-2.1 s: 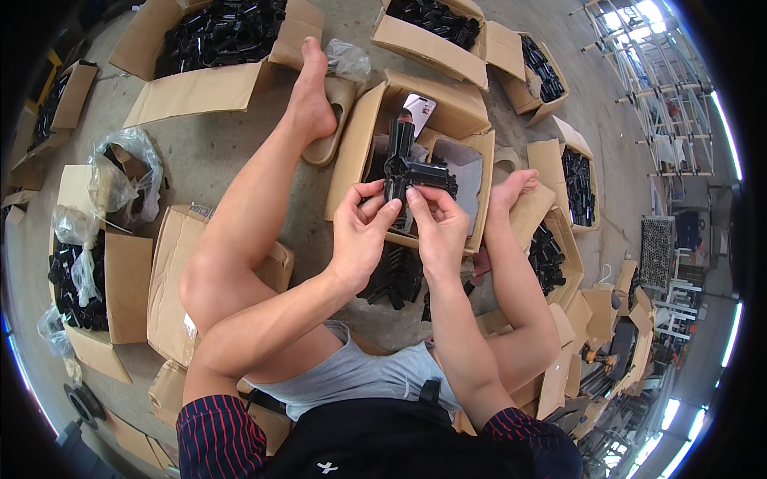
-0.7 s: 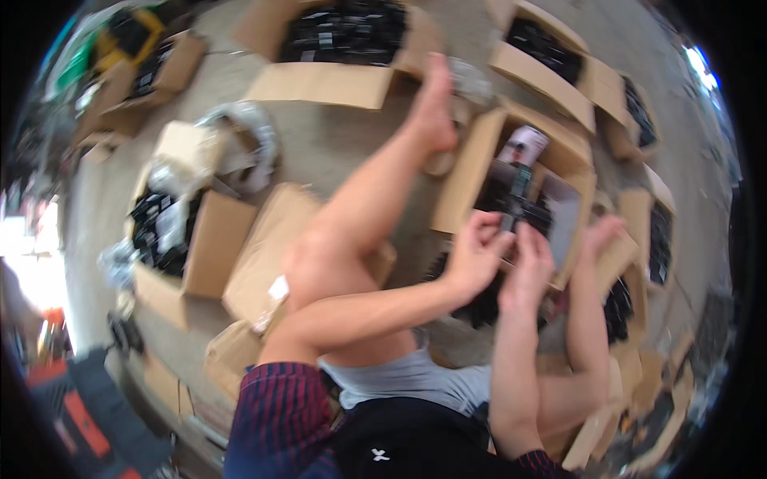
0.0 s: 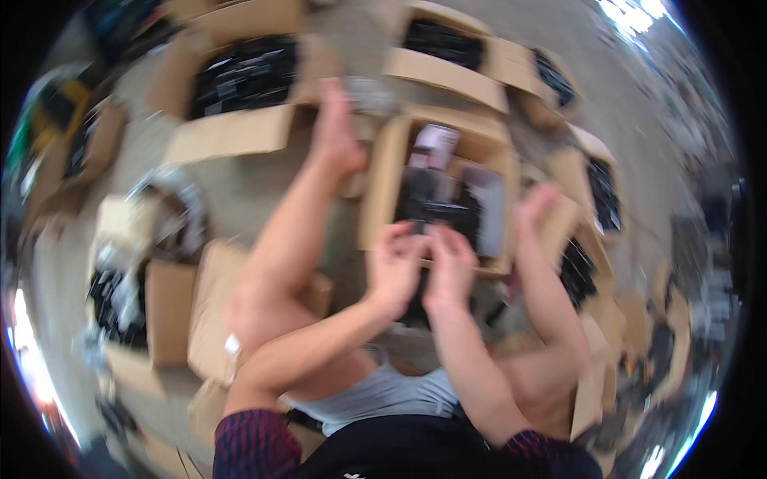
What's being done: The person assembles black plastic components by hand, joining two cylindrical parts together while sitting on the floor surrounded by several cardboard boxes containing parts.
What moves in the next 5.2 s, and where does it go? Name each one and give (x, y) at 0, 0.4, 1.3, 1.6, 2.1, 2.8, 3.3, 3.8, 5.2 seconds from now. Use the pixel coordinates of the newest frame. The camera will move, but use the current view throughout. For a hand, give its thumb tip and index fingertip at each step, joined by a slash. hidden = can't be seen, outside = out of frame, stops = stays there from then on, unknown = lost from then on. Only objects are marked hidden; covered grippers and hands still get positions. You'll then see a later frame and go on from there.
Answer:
black T-shaped pipe joint: (428, 213) (421, 222) (460, 249) (444, 262) (435, 271) (586, 283) hidden hidden hidden
cardboard box with folded flaps: (632, 329) (632, 329) (632, 329) (632, 329) (632, 329) (632, 329) (632, 329) (615, 346) (625, 322)
left hand: (419, 240)/(410, 226) (407, 242)/(401, 229) (442, 280)/(438, 260) (426, 298)/(420, 277) (422, 309)/(414, 284) (574, 291)/(581, 277) (540, 253)/(541, 229) (345, 140)/(337, 129) (212, 216)/(200, 206)
right hand: (434, 229)/(433, 228) (425, 233)/(421, 231) (458, 270)/(452, 266) (447, 290)/(443, 283) (440, 298)/(436, 287) (560, 300)/(556, 291) (623, 358)/(622, 349) (602, 363)/(602, 357) (555, 189)/(546, 192)

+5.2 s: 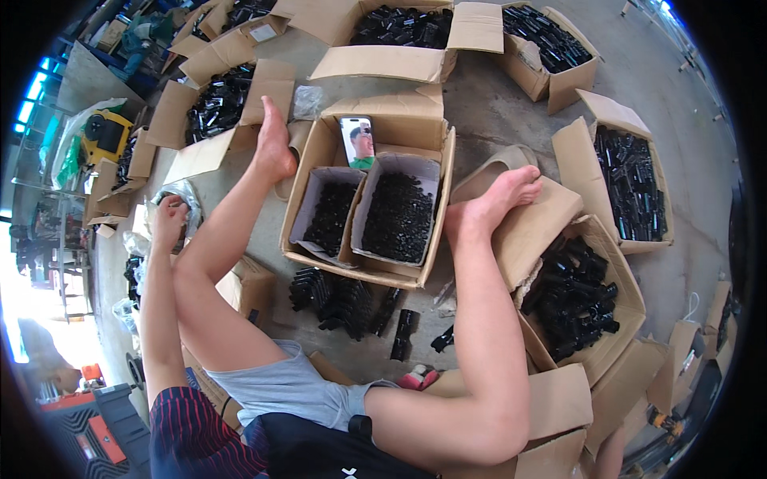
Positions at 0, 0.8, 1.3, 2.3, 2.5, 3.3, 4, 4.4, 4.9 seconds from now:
cardboard box with folded flaps: (627, 395) (630, 395) (628, 394) (633, 390) (630, 400) (635, 410) (631, 401) (626, 408) (632, 400)
left hand: (189, 205)/(185, 198) (203, 202)/(198, 188) (204, 203)/(206, 203) (218, 193)/(214, 189) (224, 188)/(219, 183) (310, 94)/(324, 106) (271, 93)/(303, 105) (226, 183)/(221, 174) (231, 189)/(228, 177)
right hand: (532, 174)/(537, 182) (546, 173)/(545, 181) (545, 172)/(546, 183) (544, 171)/(548, 185) (541, 174)/(544, 189) (532, 180)/(532, 191) (520, 159)/(541, 171) (544, 178)/(553, 187) unknown

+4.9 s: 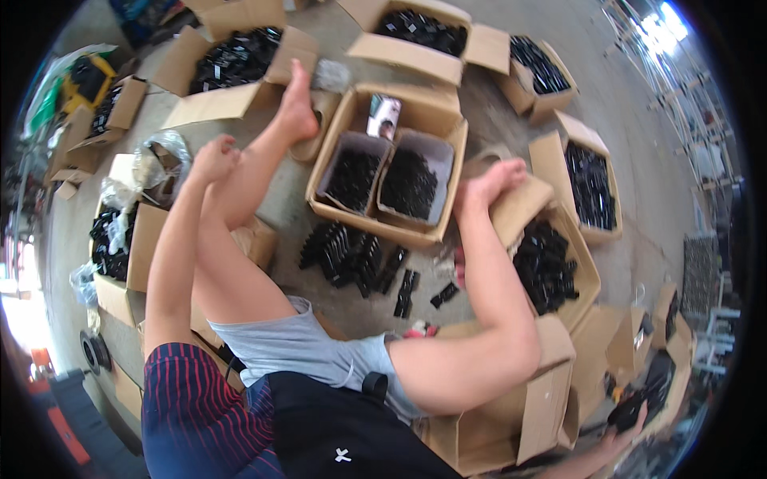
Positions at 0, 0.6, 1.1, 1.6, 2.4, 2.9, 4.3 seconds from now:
stack of black joint halves: (627, 411) (416, 302) (411, 267) (411, 269) (430, 281) stops
cardboard box with folded flaps: (602, 353) (602, 353) (602, 353) (602, 353) (602, 353) (599, 369) (603, 337)
left hand: (239, 152)/(235, 141) (249, 141)/(250, 126) (249, 144)/(253, 129) (251, 146)/(254, 132) (237, 143)/(241, 134) (317, 86)/(304, 74) (223, 155)/(218, 147)
right hand: (645, 404)/(642, 391) (410, 306)/(428, 290) (401, 288)/(438, 258) (406, 276)/(440, 266) (499, 272)/(518, 259) (580, 336)/(570, 341) (522, 168)/(520, 181)

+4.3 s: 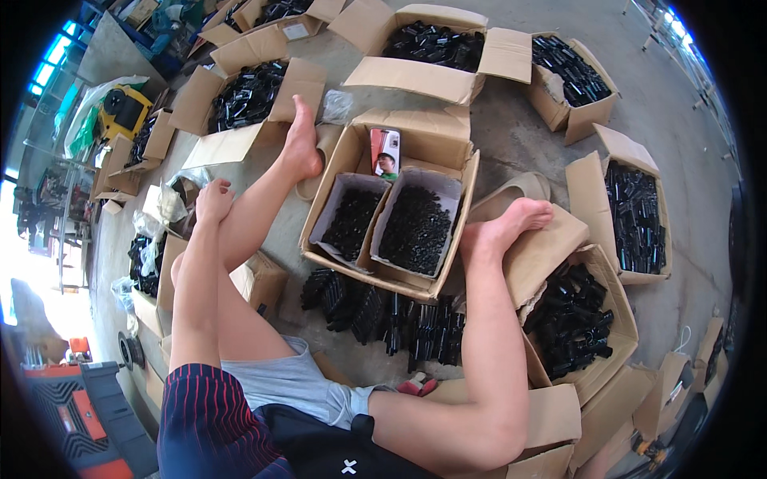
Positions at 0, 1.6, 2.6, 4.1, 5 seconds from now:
stack of black joint halves: hidden hidden hidden (446, 320) (430, 331)
cardboard box with folded flaps: (614, 422) hidden (606, 418) (578, 412) (578, 412)
left hand: (230, 193)/(227, 185) (238, 190)/(236, 185) (243, 187)/(242, 183) (266, 189)/(271, 178) (283, 200)/(285, 186)

